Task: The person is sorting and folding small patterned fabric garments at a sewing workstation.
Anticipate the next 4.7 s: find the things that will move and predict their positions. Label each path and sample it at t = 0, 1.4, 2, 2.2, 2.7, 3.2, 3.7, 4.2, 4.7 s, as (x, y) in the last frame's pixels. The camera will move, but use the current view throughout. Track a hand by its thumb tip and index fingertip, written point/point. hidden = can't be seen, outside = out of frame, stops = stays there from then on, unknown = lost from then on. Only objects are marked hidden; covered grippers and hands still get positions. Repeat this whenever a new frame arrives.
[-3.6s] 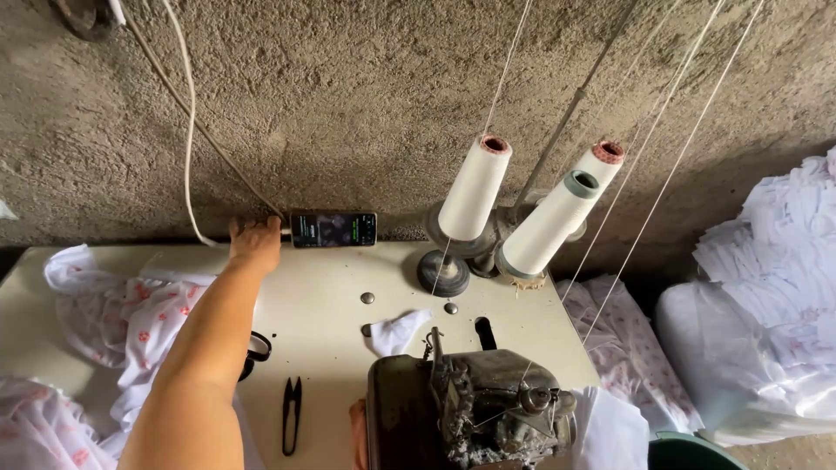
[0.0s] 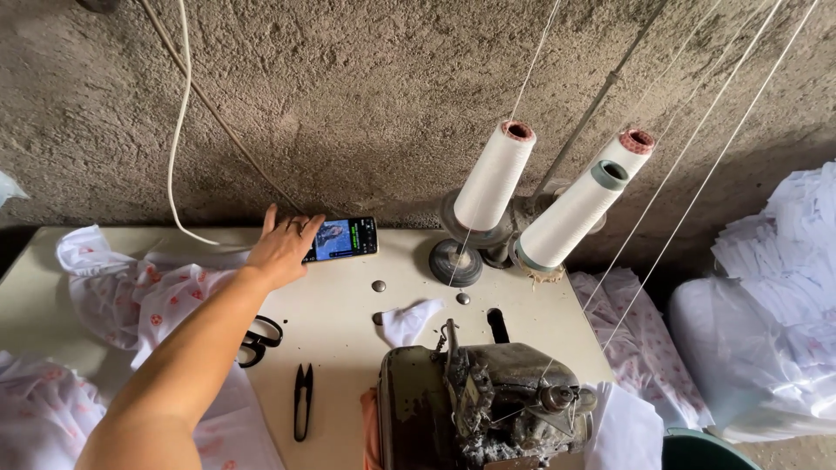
left hand: (301, 264)/(320, 216) outside outside outside outside outside outside outside outside

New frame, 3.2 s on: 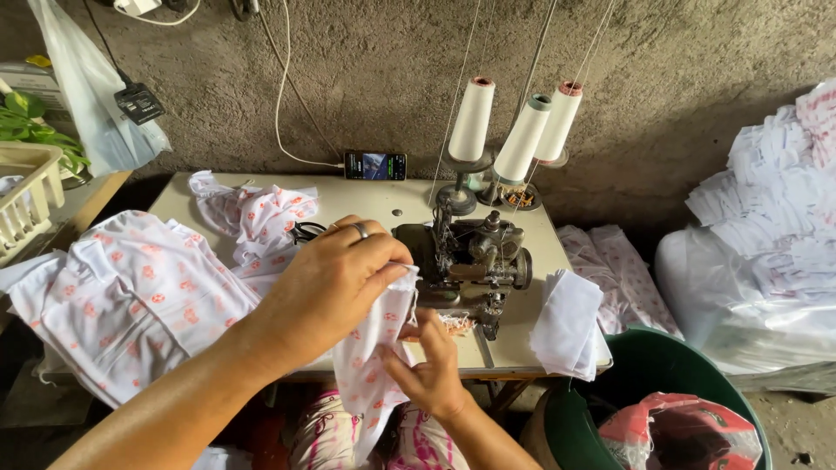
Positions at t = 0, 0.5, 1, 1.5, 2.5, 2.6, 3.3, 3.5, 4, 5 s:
small white baby pants with orange print: (374, 355) (364, 352) (383, 352) (406, 356) (430, 366) (429, 368) (422, 361) (416, 349) (415, 325) (421, 313)
left hand: (404, 272)/(401, 264) (342, 277)/(342, 267) (355, 273)/(359, 266) (421, 269)/(423, 268) (437, 312)/(443, 282) (429, 312)/(444, 283) (444, 307)/(444, 285) (443, 310)/(444, 283) (445, 307)/(444, 289) (432, 259)/(424, 256)
right hand: (383, 349)/(398, 336) (409, 360)/(410, 356) (418, 374)/(417, 371) (424, 399)/(426, 385) (448, 411)/(447, 409) (450, 409)/(445, 408) (442, 393)/(444, 391) (438, 376)/(439, 380) (439, 342)/(440, 342) (447, 328)/(450, 341)

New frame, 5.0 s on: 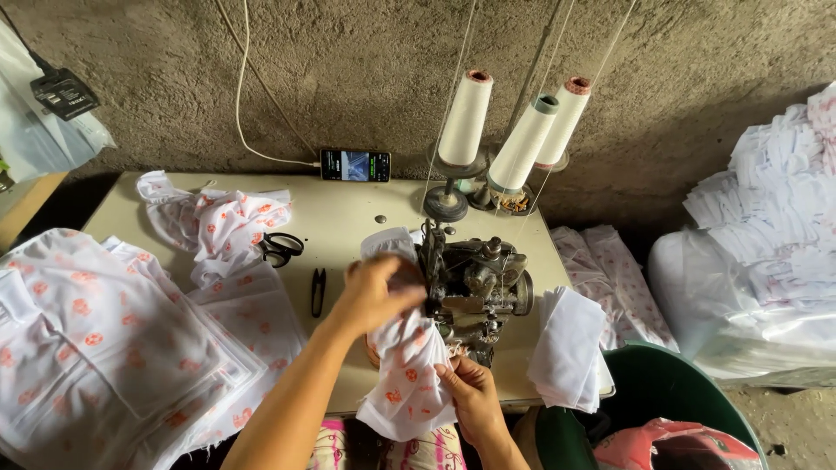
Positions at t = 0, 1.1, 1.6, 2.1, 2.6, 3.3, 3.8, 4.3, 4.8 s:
left hand: (421, 291)/(412, 287) (370, 429)/(348, 434) (403, 450)/(394, 449) outside outside/(488, 466) (359, 299)/(352, 297) (362, 350)/(360, 387) (362, 340)/(375, 342) (373, 339)/(353, 327)
right hand: (438, 366)/(441, 382) (456, 439)/(451, 430) (470, 450)/(475, 453) outside outside (461, 463)/(460, 439) (450, 454)/(450, 442) (449, 437)/(449, 436) (443, 440)/(445, 441)

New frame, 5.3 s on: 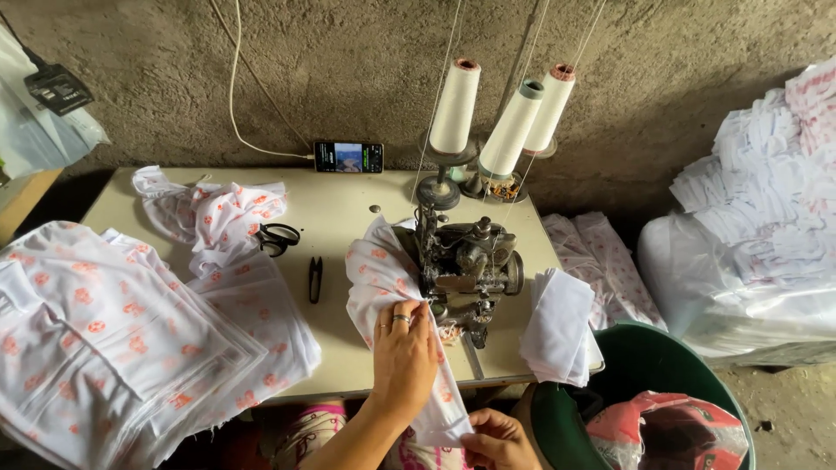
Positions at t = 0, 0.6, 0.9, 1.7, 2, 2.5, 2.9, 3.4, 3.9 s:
small white baby pants with orange print: (389, 298) (394, 305) (390, 299) (372, 264) (394, 296) (395, 276) (380, 268) (389, 377) (437, 363)
left hand: (432, 329)/(423, 302) (430, 328)/(428, 306) (430, 328)/(427, 305) (428, 314)/(428, 303) (387, 266)/(396, 242) (383, 232)/(381, 240) (351, 223)/(350, 230) (376, 372)/(378, 359) (420, 370)/(410, 386)
right hand: (463, 437)/(464, 427) (415, 419)/(422, 419) (414, 399)/(423, 402) (425, 353)/(437, 354) (422, 336)/(424, 318) (427, 330)/(426, 302) (447, 323)/(437, 305) (429, 339)/(432, 349) (466, 308)/(468, 310)

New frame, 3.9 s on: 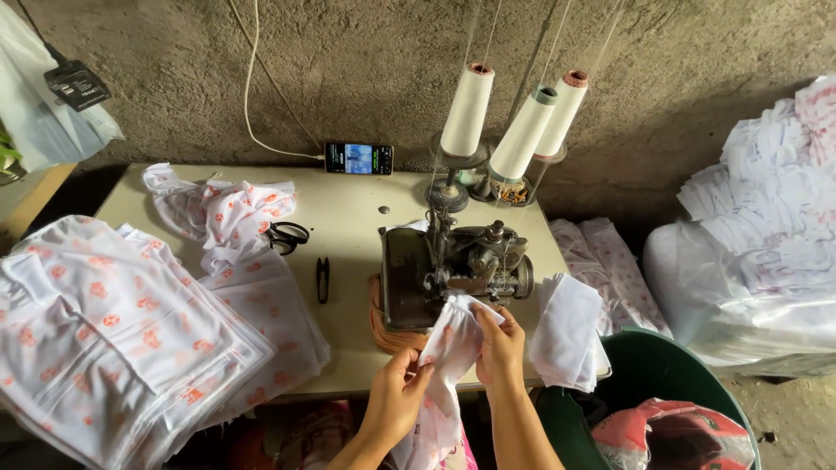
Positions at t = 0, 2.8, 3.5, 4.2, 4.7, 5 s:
small white baby pants with orange print: (447, 359) (271, 461) outside (113, 348) (93, 339) (70, 330)
left hand: (430, 365)/(421, 381) outside/(189, 469) outside (68, 442)/(72, 431) (182, 397)/(149, 383) (68, 440)/(69, 420)
right hand: (476, 305)/(477, 307) (376, 405)/(350, 377) (40, 171)/(14, 133) (246, 329)/(226, 332) (221, 329)/(217, 331) (199, 309)/(186, 308)

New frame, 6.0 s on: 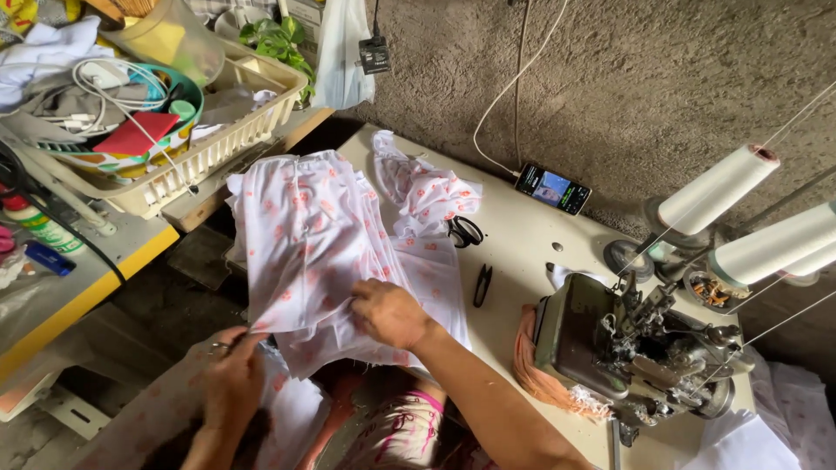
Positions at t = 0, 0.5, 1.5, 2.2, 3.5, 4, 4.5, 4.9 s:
small white baby pants with orange print: (307, 245) (317, 241) (324, 248) (325, 235) (285, 159) (323, 280) (291, 163) (315, 269)
left hand: (247, 356)/(264, 332) (309, 323)/(303, 313) (302, 322)/(309, 317) (279, 292)/(287, 296) (161, 117)/(157, 117) (163, 121)/(177, 130) (213, 253)/(222, 236) (262, 375)/(274, 362)
right hand: (352, 320)/(357, 315) (406, 256)/(403, 261) (416, 263)/(411, 264) (415, 272)/(414, 268) (439, 112)/(419, 99) (439, 119)/(410, 117) (437, 199)/(413, 201) (399, 317)/(391, 317)

